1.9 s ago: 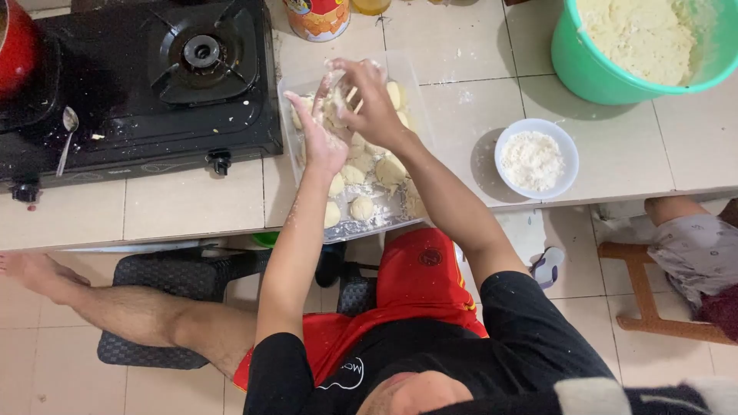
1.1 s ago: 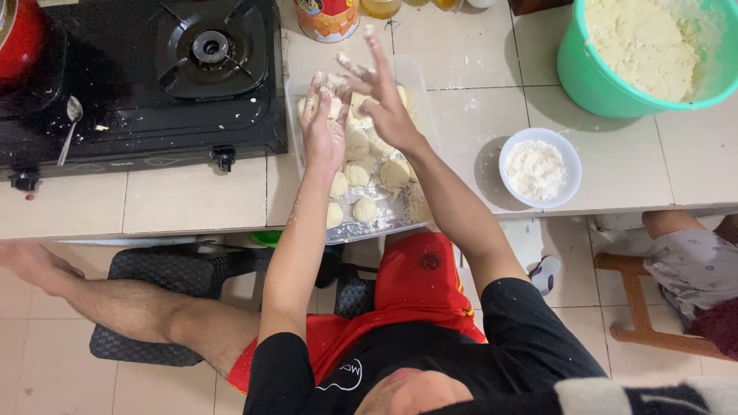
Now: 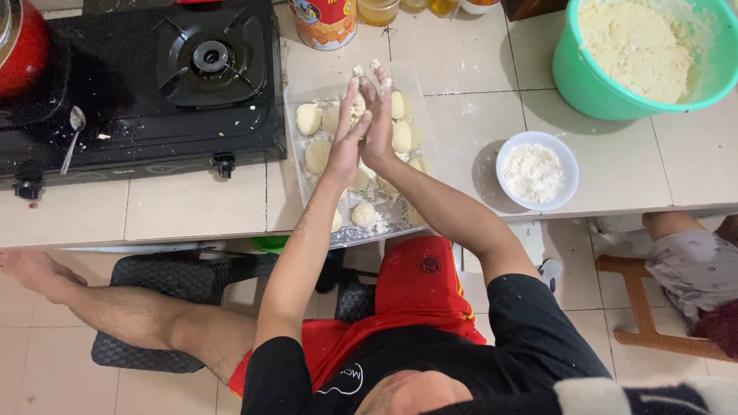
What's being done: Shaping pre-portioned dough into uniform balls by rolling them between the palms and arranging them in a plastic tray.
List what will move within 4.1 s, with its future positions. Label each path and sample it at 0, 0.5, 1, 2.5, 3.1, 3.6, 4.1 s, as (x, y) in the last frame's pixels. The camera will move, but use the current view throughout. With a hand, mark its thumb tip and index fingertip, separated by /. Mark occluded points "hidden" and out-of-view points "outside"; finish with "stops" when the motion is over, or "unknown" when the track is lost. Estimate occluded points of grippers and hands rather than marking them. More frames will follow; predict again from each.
pale dough ball: (359, 107) (349, 110) (339, 112) (356, 96) (335, 95) (343, 97) (349, 97)
left hand: (368, 112)/(354, 82) (344, 109)/(369, 98) (319, 100)/(340, 85) (295, 100)/(303, 73) (292, 104)/(316, 81) (281, 107)/(315, 73) (267, 115)/(286, 78)
right hand: (390, 86)/(380, 59) (348, 98)/(356, 65) (357, 90)/(340, 73) (352, 94)/(356, 88) (346, 116)/(334, 78) (341, 105)/(339, 80) (341, 108)/(337, 94)

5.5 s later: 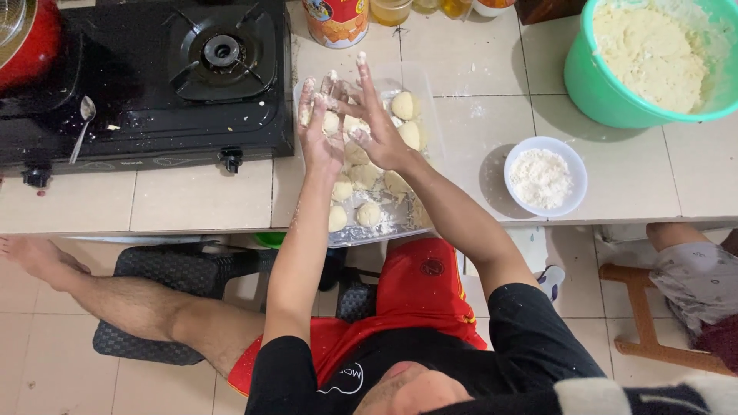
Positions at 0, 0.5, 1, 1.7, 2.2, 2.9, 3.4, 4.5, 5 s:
pale dough ball: (330, 121) (334, 131) (332, 123) (339, 136) (324, 133) (355, 130) (344, 123) (331, 126) (323, 131)
left hand: (320, 99)/(310, 82) (337, 114)/(312, 80) (321, 100)/(316, 76) (329, 112)/(333, 94) (288, 99)/(303, 86) (324, 113)/(359, 79) (315, 105)/(352, 80) (267, 120)/(298, 82) (255, 127)/(275, 83)
right hand: (355, 131)/(364, 70) (366, 109)/(368, 68) (365, 106)/(364, 67) (341, 122)/(354, 78) (331, 152)/(328, 91) (370, 103)/(382, 65) (355, 82)/(342, 47) (335, 114)/(311, 69) (321, 130)/(303, 89)

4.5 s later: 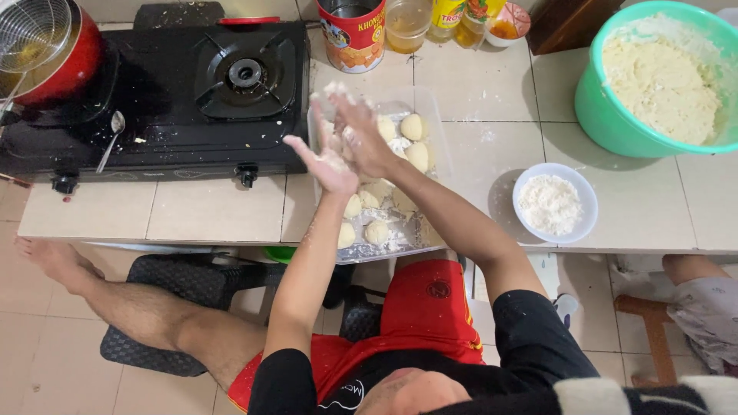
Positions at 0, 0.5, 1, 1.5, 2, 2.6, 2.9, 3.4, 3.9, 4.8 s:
left hand: (284, 140)/(315, 105) (272, 146)/(293, 106) (275, 144)/(298, 109) (280, 144)/(293, 111) (286, 123)/(310, 95) (311, 116)/(336, 93) (305, 117)/(332, 92) (305, 123)/(339, 102) (313, 120)/(345, 102) (299, 122)/(339, 93)
right hand: (347, 136)/(327, 94) (333, 150)/(319, 112) (339, 144)/(320, 103) (342, 135)/(321, 103) (344, 120)/(324, 95) (344, 143)/(328, 98) (345, 141)/(331, 99) (334, 159)/(318, 113) (342, 132)/(332, 92) (341, 143)/(331, 118)

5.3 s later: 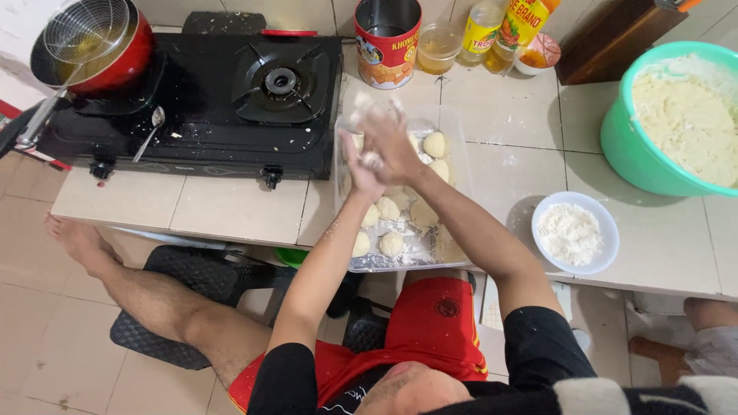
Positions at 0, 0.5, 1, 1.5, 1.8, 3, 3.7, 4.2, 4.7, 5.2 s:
left hand: (326, 135)/(355, 108) (339, 132)/(380, 117) (339, 132)/(381, 114) (333, 133)/(379, 111) (342, 154)/(351, 119) (334, 131)/(371, 108) (319, 136)/(352, 108) (344, 128)/(370, 118) (331, 131)/(366, 108) (336, 127)/(374, 117)
right hand: (359, 164)/(346, 116) (363, 162)/(353, 114) (368, 152)/(361, 106) (376, 145)/(366, 104) (357, 167)/(345, 131) (368, 142)/(359, 108) (357, 171)/(343, 132) (359, 158)/(348, 123) (358, 173)/(342, 132) (378, 136)/(373, 97)

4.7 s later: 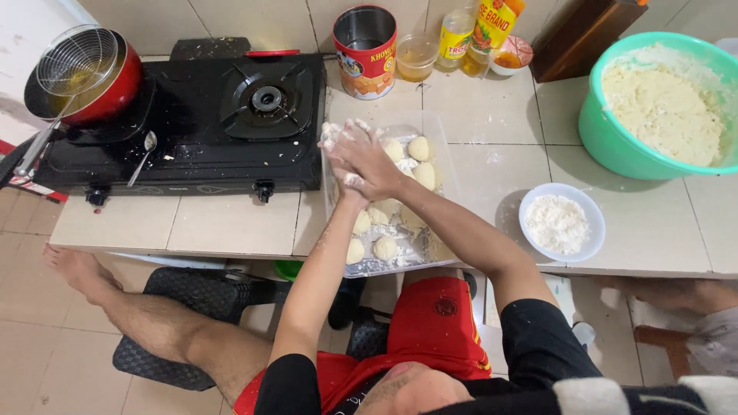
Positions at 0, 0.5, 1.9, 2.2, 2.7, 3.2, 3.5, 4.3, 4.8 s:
left hand: (316, 142)/(349, 118) (320, 138)/(357, 126) (371, 139)/(385, 126) (365, 139)/(394, 127) (346, 136)/(379, 127) (339, 138)/(363, 120) (343, 138)/(368, 122) (345, 136)/(374, 123) (350, 135)/(379, 124)
right hand: (345, 181)/(327, 143) (362, 144)/(355, 108) (400, 121)/(398, 87) (406, 116)/(403, 85) (367, 152)/(356, 113) (363, 160)/(353, 117) (360, 163)/(349, 122) (360, 156)/(351, 119) (363, 145)/(354, 109)

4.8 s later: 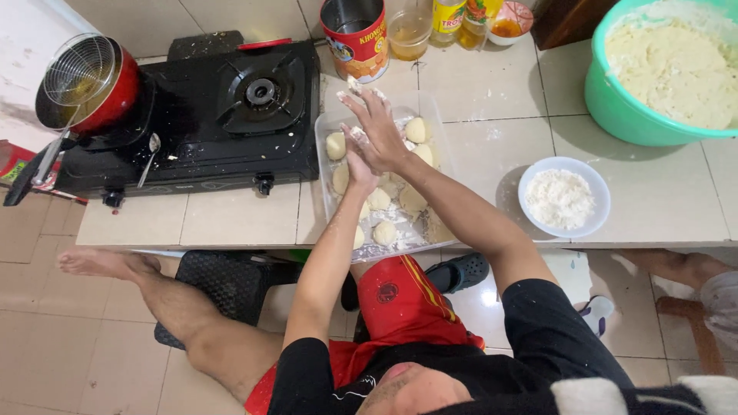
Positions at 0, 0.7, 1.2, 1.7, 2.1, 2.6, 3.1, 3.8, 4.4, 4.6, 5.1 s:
left hand: (341, 125)/(371, 111) (343, 129)/(373, 117) (338, 131)/(367, 120) (343, 133)/(372, 122) (347, 137)/(375, 125) stops
right hand: (352, 135)/(341, 99) (346, 124)/(334, 94) (354, 123)/(336, 97) (354, 126)/(338, 103) (357, 126)/(340, 102) (361, 122)/(347, 100) (366, 117)/(349, 96) (372, 118)/(354, 97) (367, 119)/(349, 97) stops

